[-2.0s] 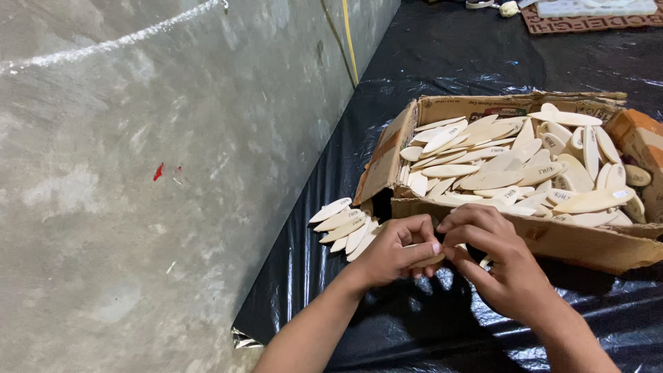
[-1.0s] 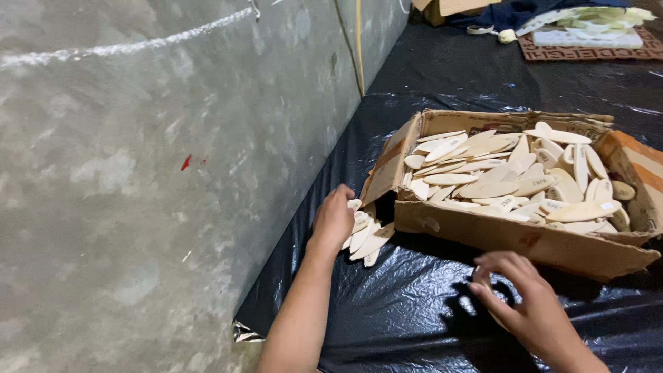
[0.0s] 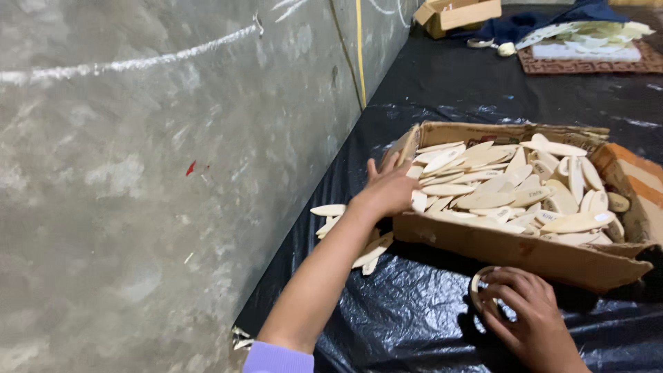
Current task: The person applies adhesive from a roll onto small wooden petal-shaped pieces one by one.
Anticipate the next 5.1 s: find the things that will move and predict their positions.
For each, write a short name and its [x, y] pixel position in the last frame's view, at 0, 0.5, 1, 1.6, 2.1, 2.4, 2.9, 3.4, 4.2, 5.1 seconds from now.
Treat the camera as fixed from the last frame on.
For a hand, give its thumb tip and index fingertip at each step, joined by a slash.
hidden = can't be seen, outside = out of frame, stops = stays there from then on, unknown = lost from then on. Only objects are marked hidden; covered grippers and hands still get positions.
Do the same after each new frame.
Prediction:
roll of cream adhesive tape: [489, 293] [487, 294] [485, 303] [484, 297] [479, 298] [483, 303] [484, 307] [468, 305] [467, 305] [478, 296]
wooden petal-shaped piece: hidden hidden hidden [433, 227] [442, 275] [434, 275] [433, 241] [444, 288] [432, 267] [438, 276]
left hand: [405, 202]/[423, 193] [404, 189]/[409, 188] [400, 186]/[415, 189] [416, 246]/[432, 235] [437, 294]/[442, 286] [423, 271]/[432, 255] [415, 252]/[407, 242] [445, 284]/[448, 287] [431, 261]/[444, 253] [429, 266]/[429, 268]
right hand: [483, 309]/[483, 295] [478, 309]/[481, 302] [470, 323]/[470, 290] [475, 311]/[477, 285] [470, 305]/[463, 285] [484, 301]/[472, 291] [479, 271]/[474, 267] [454, 271]/[450, 266] [439, 284]/[455, 268] [448, 282]/[452, 283]

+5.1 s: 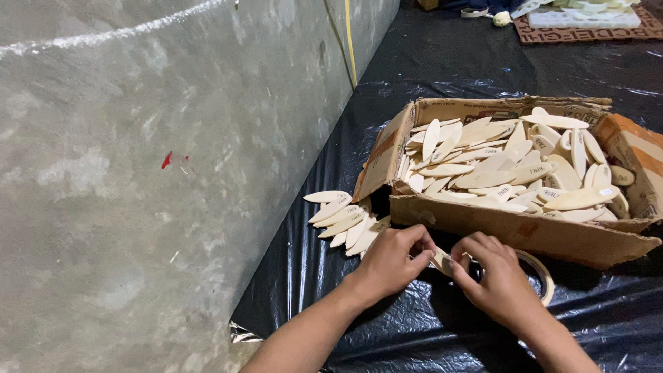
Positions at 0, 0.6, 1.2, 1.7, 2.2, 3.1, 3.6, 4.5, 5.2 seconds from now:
roll of cream adhesive tape: [482, 278] [486, 291] [479, 281] [483, 278] [483, 278] [484, 277] [480, 278] [486, 272] [481, 266]
wooden petal-shaped piece: [440, 260] [437, 246] [436, 240] [433, 239] [434, 240] [436, 242] [433, 245] [436, 237] [436, 240]
left hand: [431, 251]/[431, 253] [433, 241]/[429, 233] [433, 239]/[435, 235] [427, 233]/[431, 230] [432, 239]/[436, 234] [434, 243]/[435, 234] [435, 244]/[434, 236] [426, 233]/[421, 234] [430, 238]/[426, 237]
right hand: [451, 266]/[454, 266] [448, 255]/[461, 273] [442, 240]/[454, 260] [442, 245]/[452, 261] [438, 243]/[447, 260] [444, 241]/[451, 252] [441, 244]/[450, 258] [448, 246]/[449, 250] [447, 237]/[449, 241]

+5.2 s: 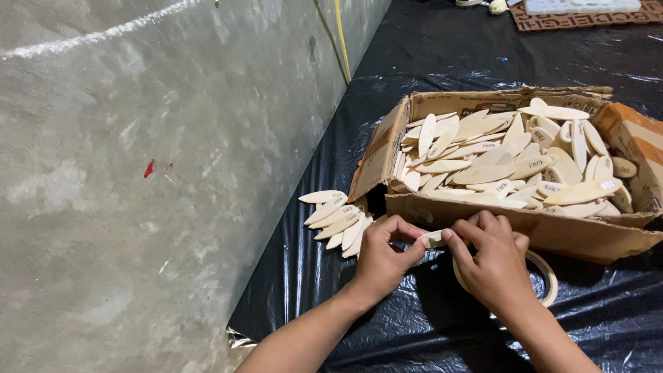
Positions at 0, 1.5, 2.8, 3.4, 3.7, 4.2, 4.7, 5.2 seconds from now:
roll of cream adhesive tape: [481, 265] [483, 261] [473, 265] [481, 265] [483, 267] [487, 269] [480, 275] [470, 278]
wooden petal-shaped piece: [433, 239] [431, 236] [428, 256] [427, 246] [430, 248] [433, 250] [431, 261] [427, 255]
left hand: [427, 239]/[423, 238] [422, 234]/[421, 234] [434, 252]/[433, 242] [425, 242]/[424, 246] [428, 245]/[428, 249] [432, 247]/[432, 248] [440, 268]/[428, 275] [439, 253]/[420, 268]
right hand: [444, 236]/[448, 240] [445, 250]/[452, 244] [434, 255]/[441, 247] [443, 250]/[447, 245] [445, 248]/[448, 247] [450, 246]/[451, 247] [442, 261]/[443, 261] [445, 269]/[438, 251]

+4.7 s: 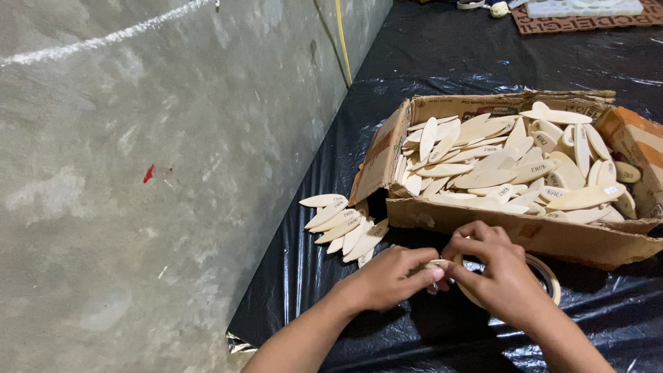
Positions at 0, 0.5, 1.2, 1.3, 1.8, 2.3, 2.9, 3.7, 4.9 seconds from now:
roll of cream adhesive tape: [482, 280] [472, 284] [451, 280] [450, 283] [471, 277] [458, 272] [447, 266] [449, 273] [489, 303]
wooden petal-shaped piece: [433, 266] [428, 260] [421, 261] [422, 263] [420, 262] [417, 255] [408, 247] [406, 244] [413, 250]
left hand: [441, 273]/[429, 281] [440, 258]/[421, 273] [437, 261]/[431, 268] [443, 264]/[426, 273] [438, 261]/[425, 265] [433, 245]/[424, 258] [426, 239]/[426, 230] [431, 241]/[426, 241] [410, 228]/[410, 229]
right hand: [443, 266]/[445, 265] [447, 275]/[439, 256] [424, 290]/[442, 257] [430, 285]/[441, 262] [442, 264]/[435, 264] [433, 256]/[434, 248] [444, 241]/[434, 232] [428, 251]/[428, 234] [440, 252]/[440, 266]

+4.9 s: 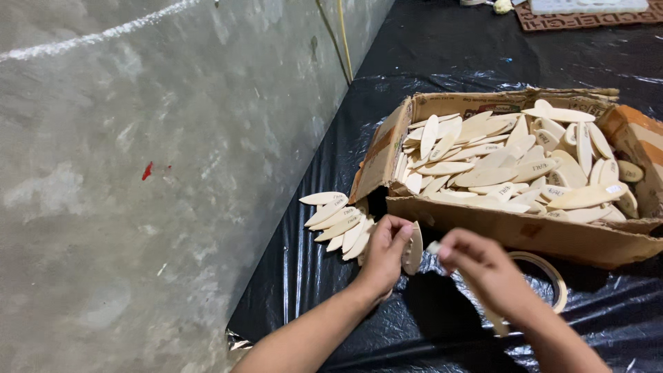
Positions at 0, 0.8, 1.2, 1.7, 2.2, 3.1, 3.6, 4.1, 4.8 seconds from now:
roll of cream adhesive tape: [489, 303] [480, 297] [480, 295] [478, 292] [477, 277] [487, 275] [484, 273] [484, 272] [475, 277]
wooden petal-shaped piece: [412, 249] [429, 244] [430, 245] [431, 245] [433, 249] [438, 241] [438, 242] [438, 242] [431, 251]
left hand: [410, 227]/[410, 228] [432, 241]/[433, 237] [434, 244]/[433, 237] [440, 253]/[436, 239] [437, 248]/[435, 243] [430, 241]/[425, 239] [431, 243]/[426, 240] [431, 242]/[424, 242] [439, 253]/[440, 246]
right hand: [440, 251]/[439, 265] [442, 242]/[444, 254] [442, 241]/[444, 253] [443, 244]/[446, 251] [439, 252]/[449, 257] [451, 240]/[464, 247] [449, 238]/[461, 245] [450, 238]/[462, 248] [433, 258]/[447, 243]

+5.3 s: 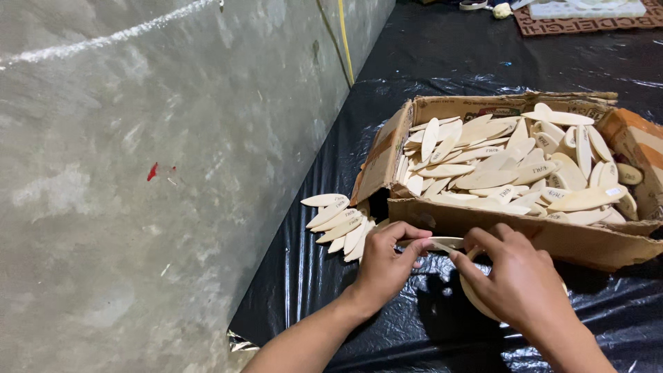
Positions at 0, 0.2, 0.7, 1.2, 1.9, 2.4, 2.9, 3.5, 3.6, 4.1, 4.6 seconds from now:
roll of cream adhesive tape: [487, 283] [487, 278] [489, 279] [480, 273] [485, 275] [488, 277] [483, 277] [484, 280] [484, 278] [466, 264] [459, 259]
wooden petal-shaped piece: [431, 242] [434, 246] [434, 249] [433, 256] [431, 252] [434, 253] [428, 263] [425, 263] [424, 262] [416, 265] [416, 272]
left hand: [430, 242]/[432, 238] [433, 243]/[431, 241] [433, 247]/[435, 243] [441, 258]/[441, 245] [430, 247]/[429, 249] [432, 249]/[431, 251] [446, 265]/[438, 265] [446, 261]/[440, 265] [445, 261]/[443, 263] [425, 266]/[421, 268] [429, 269]/[419, 272]
right hand: [452, 256]/[468, 253] [457, 250]/[476, 247] [456, 248]/[468, 254] [445, 259]/[458, 245] [449, 259]/[453, 252] [450, 254]/[449, 257] [446, 263]/[447, 260] [453, 264]/[445, 260] [454, 264]/[447, 252] [438, 277]/[439, 268] [431, 275]/[439, 273]

